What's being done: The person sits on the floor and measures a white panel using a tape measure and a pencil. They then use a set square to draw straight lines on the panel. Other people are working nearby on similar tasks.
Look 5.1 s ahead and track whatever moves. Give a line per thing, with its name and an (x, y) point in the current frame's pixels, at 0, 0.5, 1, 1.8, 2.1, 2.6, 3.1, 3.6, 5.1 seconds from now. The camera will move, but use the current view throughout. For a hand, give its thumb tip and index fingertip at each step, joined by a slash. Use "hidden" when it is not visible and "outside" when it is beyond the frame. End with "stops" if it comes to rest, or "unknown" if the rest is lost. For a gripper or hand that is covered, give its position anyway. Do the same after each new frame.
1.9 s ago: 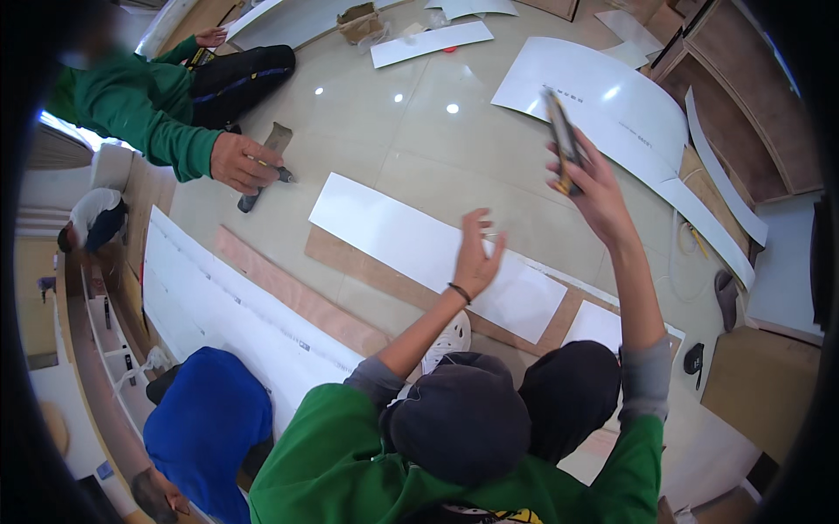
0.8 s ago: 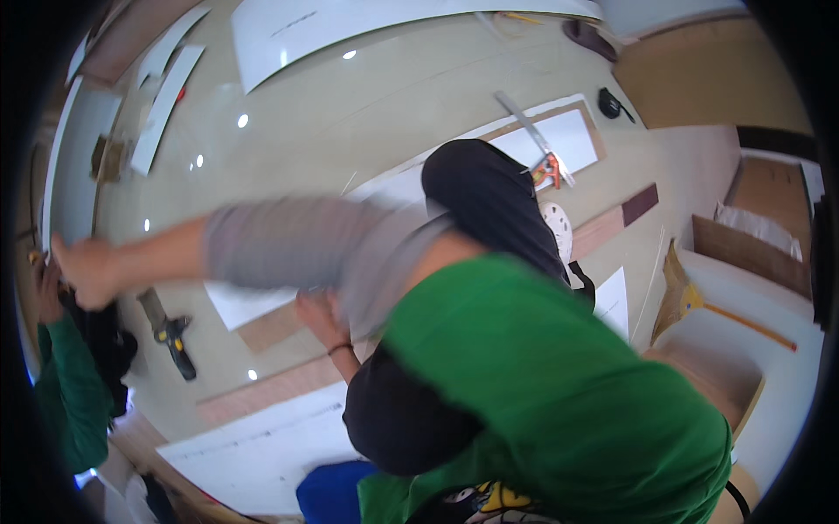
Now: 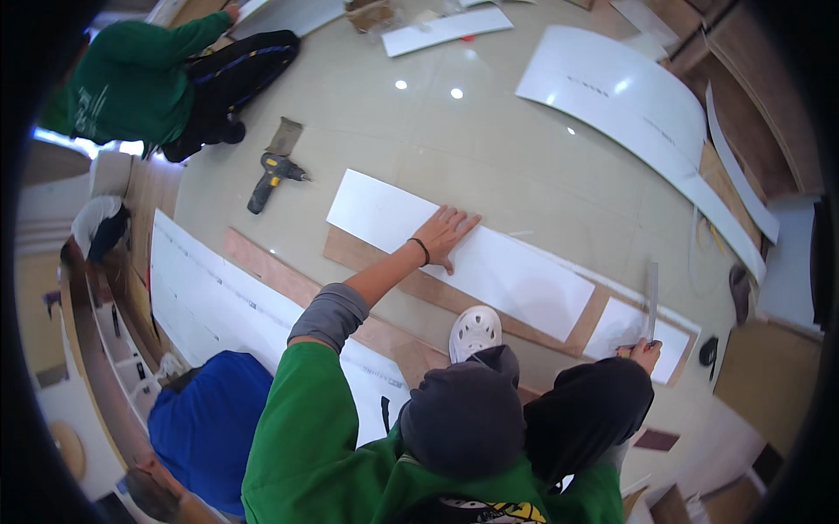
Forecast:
metal set square with orange handle: (650, 318) (600, 198) (612, 206) stops
short white laminate panel: (634, 338) (634, 338) (634, 338) (634, 338) (634, 338) (634, 338) (634, 338) (643, 344) (684, 324)
left hand: (450, 273)/(477, 219) (468, 232)/(461, 224) (471, 221)/(461, 218) (466, 217)/(458, 213) (449, 212)/(443, 207) (489, 249)/(496, 237) (537, 294)/(544, 287) (531, 295)/(541, 286) (545, 200)/(547, 172)
right hand: (642, 337)/(651, 342) (609, 211)/(622, 206) unknown

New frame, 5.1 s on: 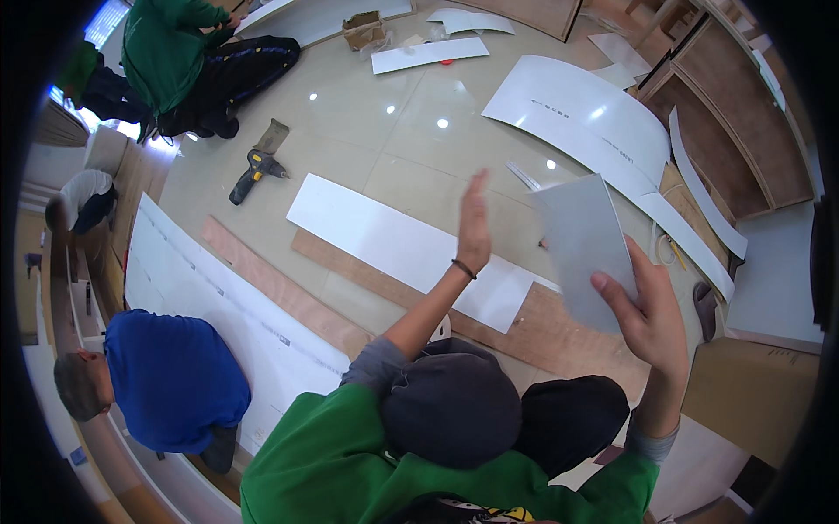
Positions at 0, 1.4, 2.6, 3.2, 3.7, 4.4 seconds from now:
short white laminate panel: (586, 249) (342, 209) (373, 285) (401, 249) stops
long white laminate strip: (409, 249) (409, 249) (437, 185) (458, 148) (453, 136) (468, 143)
left hand: (482, 195)/(489, 175) (285, 264)/(295, 253) (316, 317)/(326, 308) (325, 255)/(331, 255) (269, 228)/(287, 209) (303, 221)/(312, 213)
right hand: (611, 270)/(622, 231) (505, 275)/(518, 255) (525, 192)/(512, 168) (539, 94)/(530, 75) (564, 79)/(551, 69) (608, 82)/(584, 76)

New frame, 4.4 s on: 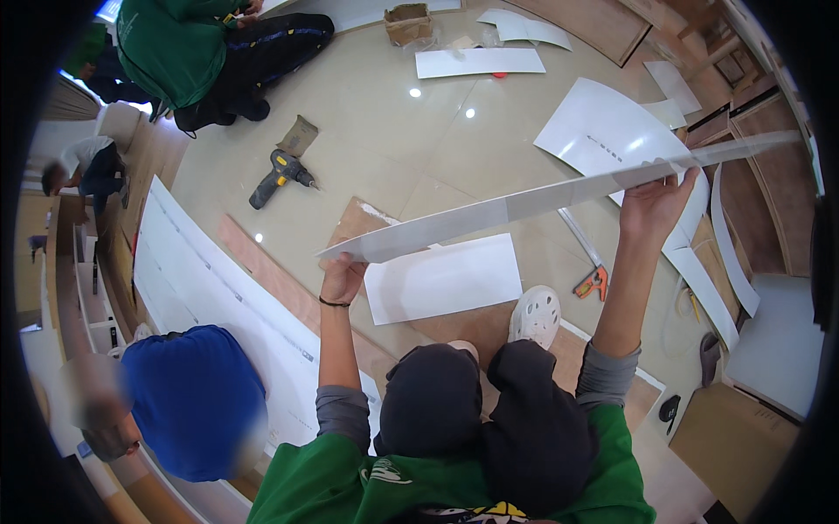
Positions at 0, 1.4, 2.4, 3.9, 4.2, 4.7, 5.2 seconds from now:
short white laminate panel: (443, 279) (443, 279) (443, 279) (443, 279) (443, 279) (446, 272) (437, 238)
long white laminate strip: (537, 202) (607, 225) (521, 257) (445, 35) (450, 57) stops
left hand: (344, 254)/(353, 241) (415, 276)/(423, 280) (369, 279)/(372, 264) (340, 263)/(332, 257) (358, 278)/(353, 276) (389, 298)/(363, 300) (352, 284)/(353, 278)
right hand: (691, 169)/(667, 150) (664, 125)/(659, 126) (637, 248)/(616, 223) (468, 26)/(479, 34) (505, 172)/(508, 165) (511, 267)/(526, 253) (517, 244)/(512, 225)

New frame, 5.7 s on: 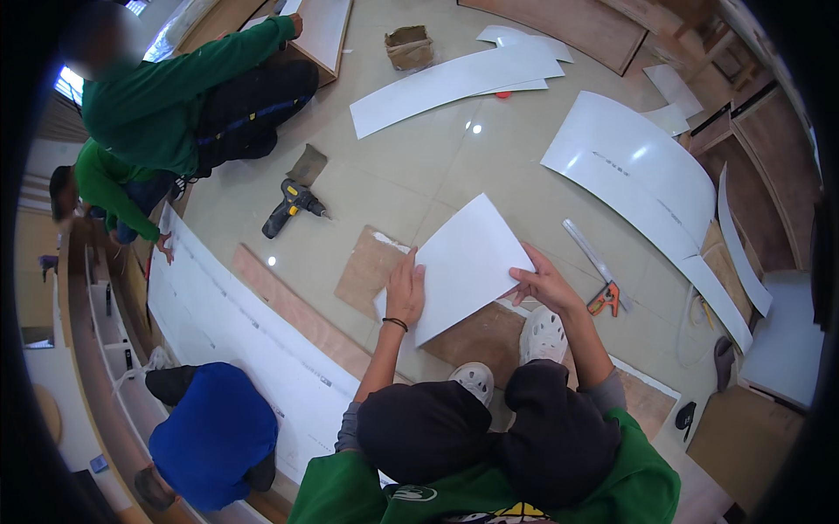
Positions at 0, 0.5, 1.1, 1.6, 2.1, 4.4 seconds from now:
short white laminate panel: (459, 266) (437, 282) (408, 242) (429, 246) stops
black tape measure with green blade: (684, 417) (684, 417) (684, 417) (690, 419) (711, 336) hidden
left hand: (416, 267)/(405, 251) (404, 289)/(405, 272) (378, 228)/(390, 228) (385, 254)/(367, 255) (640, 251)/(630, 250) (388, 113)/(385, 118)
right hand: (509, 271)/(505, 244) (545, 262)/(540, 263) (623, 380)/(628, 380) (679, 418)/(696, 421) (685, 336)/(684, 323) unknown

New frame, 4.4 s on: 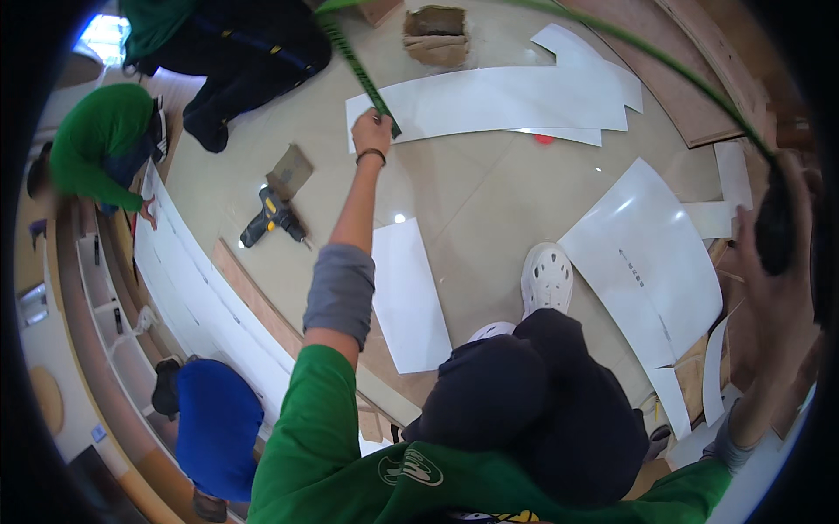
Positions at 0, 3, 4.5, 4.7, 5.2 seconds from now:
black tape measure with green blade: hidden (718, 150) (719, 156) (698, 121) (662, 94)
left hand: (382, 118)/(378, 123) (360, 28)/(354, 35) (387, 15)/(380, 17) (393, 3)/(385, 7) (394, 7)/(387, 14)

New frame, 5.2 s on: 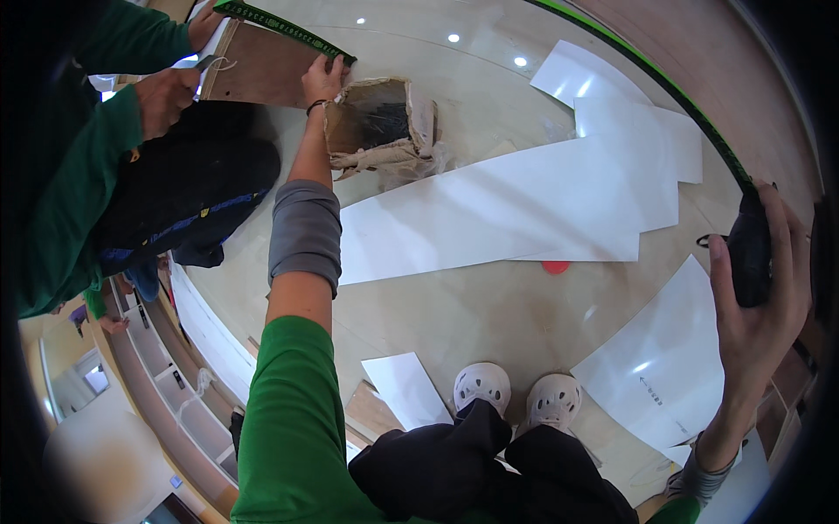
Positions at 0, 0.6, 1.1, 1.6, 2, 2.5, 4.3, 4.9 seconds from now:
black tape measure with green blade: (751, 252) (743, 234) (738, 221) (733, 208) (731, 206) (735, 207) (733, 206) (734, 198)
right hand: (734, 240)/(760, 185) (721, 227)/(746, 170) (713, 212)/(739, 155) (710, 200)/(731, 137) (705, 196)/(727, 132) (708, 197)/(729, 134) (703, 198)/(724, 126) (704, 193)/(728, 121)

